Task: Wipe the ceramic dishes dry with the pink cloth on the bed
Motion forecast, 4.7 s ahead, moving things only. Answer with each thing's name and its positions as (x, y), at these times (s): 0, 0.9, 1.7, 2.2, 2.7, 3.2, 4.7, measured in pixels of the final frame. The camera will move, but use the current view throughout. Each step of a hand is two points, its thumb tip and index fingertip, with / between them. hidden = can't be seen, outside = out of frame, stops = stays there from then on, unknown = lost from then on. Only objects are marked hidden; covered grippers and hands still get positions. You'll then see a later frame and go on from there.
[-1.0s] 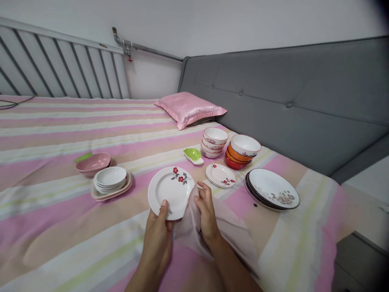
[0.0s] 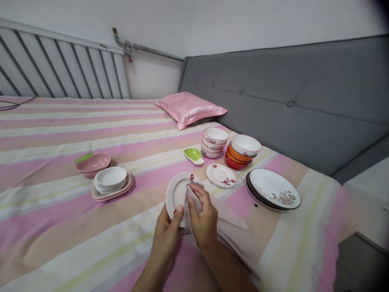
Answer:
white plate with red flowers: (185, 200) (184, 201) (185, 200) (163, 192) (173, 199) (184, 207) (169, 193)
left hand: (183, 205)/(180, 194) (186, 207)/(183, 194) (186, 208)/(183, 194) (150, 200)/(158, 193) unknown
right hand: (194, 199)/(194, 186) (190, 203)/(189, 183) (184, 209)/(177, 192) (175, 215)/(164, 205) (191, 201)/(185, 187) (191, 206)/(180, 191) (188, 208)/(189, 184)

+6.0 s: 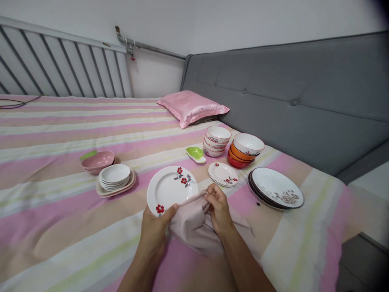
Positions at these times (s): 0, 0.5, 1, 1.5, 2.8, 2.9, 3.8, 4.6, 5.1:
white plate with red flowers: (173, 192) (179, 195) (179, 197) (184, 198) (173, 194) (173, 194) (183, 195) (181, 212) (176, 240)
pale pink cloth: (204, 225) (204, 221) (207, 221) (208, 222) (220, 223) (222, 223) (225, 224) stops
left hand: (178, 203)/(165, 189) (190, 207)/(176, 190) (184, 206)/(175, 194) (194, 215)/(181, 194) (181, 203)/(168, 193) (181, 203)/(169, 192) (185, 201)/(183, 201) (179, 206)/(179, 210) (178, 225)/(181, 218)
right hand: (203, 194)/(211, 194) (209, 186)/(212, 186) (218, 184)/(219, 178) (219, 184)/(220, 182) (200, 196)/(199, 191) (203, 194)/(200, 187) (199, 196)/(199, 186) (200, 199)/(197, 194) (187, 210)/(184, 206)

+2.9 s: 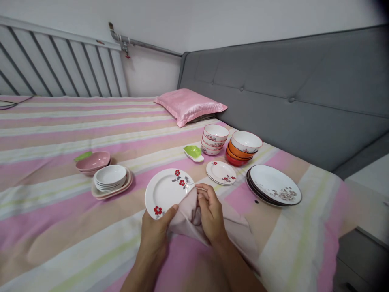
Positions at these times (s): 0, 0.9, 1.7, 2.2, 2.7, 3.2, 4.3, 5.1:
white plate with red flowers: (170, 195) (180, 195) (178, 212) (174, 241) (179, 243) (180, 229) (174, 208) (193, 218)
pale pink cloth: (220, 222) (223, 223) (224, 224) (223, 223) (225, 226) (225, 222) (220, 242) (225, 249)
left hand: (178, 203)/(166, 192) (182, 201)/(180, 201) (176, 207)/(176, 211) (176, 226)/(179, 218) (180, 225)/(182, 227) (178, 213)/(181, 213) (171, 212)/(173, 215) (189, 203)/(186, 198)
right hand: (200, 194)/(198, 186) (197, 195)/(197, 186) (197, 198)/(195, 194) (185, 210)/(182, 206) (192, 207)/(181, 212) (190, 203)/(187, 201) (194, 198)/(188, 195) (198, 204)/(194, 199)

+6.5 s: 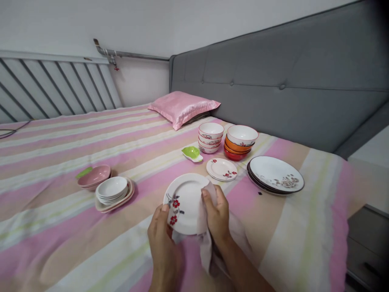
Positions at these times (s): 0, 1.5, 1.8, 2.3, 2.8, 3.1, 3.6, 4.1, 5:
white plate with red flowers: (188, 204) (176, 203) (189, 203) (182, 203) (147, 199) (172, 199) (194, 185) (225, 168) (221, 172)
pale pink cloth: (221, 234) (222, 234) (222, 238) (225, 233) (216, 234) (217, 243) (217, 243) (217, 243) hidden
right hand: (204, 190)/(203, 190) (195, 200)/(193, 191) (207, 191)/(203, 186) (199, 196)/(195, 190) (199, 201)/(187, 191) (201, 197)/(197, 203) (213, 185)/(213, 195) (230, 174)/(228, 178) unknown

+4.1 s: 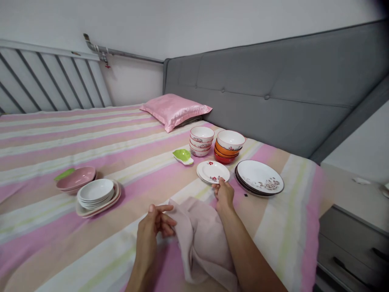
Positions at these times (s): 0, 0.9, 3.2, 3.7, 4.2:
pale pink cloth: (203, 239) hidden outside outside (233, 271)
left hand: (154, 205)/(172, 209) (142, 212)/(147, 212) unknown

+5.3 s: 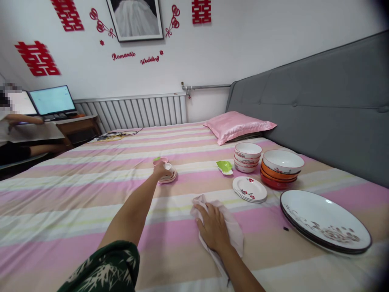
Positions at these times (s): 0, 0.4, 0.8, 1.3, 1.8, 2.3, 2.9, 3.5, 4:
pale pink cloth: (221, 227) (221, 228) (221, 232) (212, 230) (219, 232) (224, 235) (224, 239) (219, 219) (214, 223)
small white sauce dish: (168, 167) (173, 185) (180, 210) (180, 213) (178, 210) (195, 227) (203, 234) (201, 231) (203, 237)
stack of small white sauce dishes: (168, 172) (173, 191) (180, 219) (179, 221) (177, 220) (170, 221) stops
right hand: (200, 219)/(197, 206) (200, 220)/(197, 206) (200, 219)/(199, 207) (211, 215)/(210, 198) (231, 221)/(228, 212) (232, 222)/(235, 225) (229, 215)/(231, 213) (211, 238)/(207, 229) (208, 232)/(214, 229)

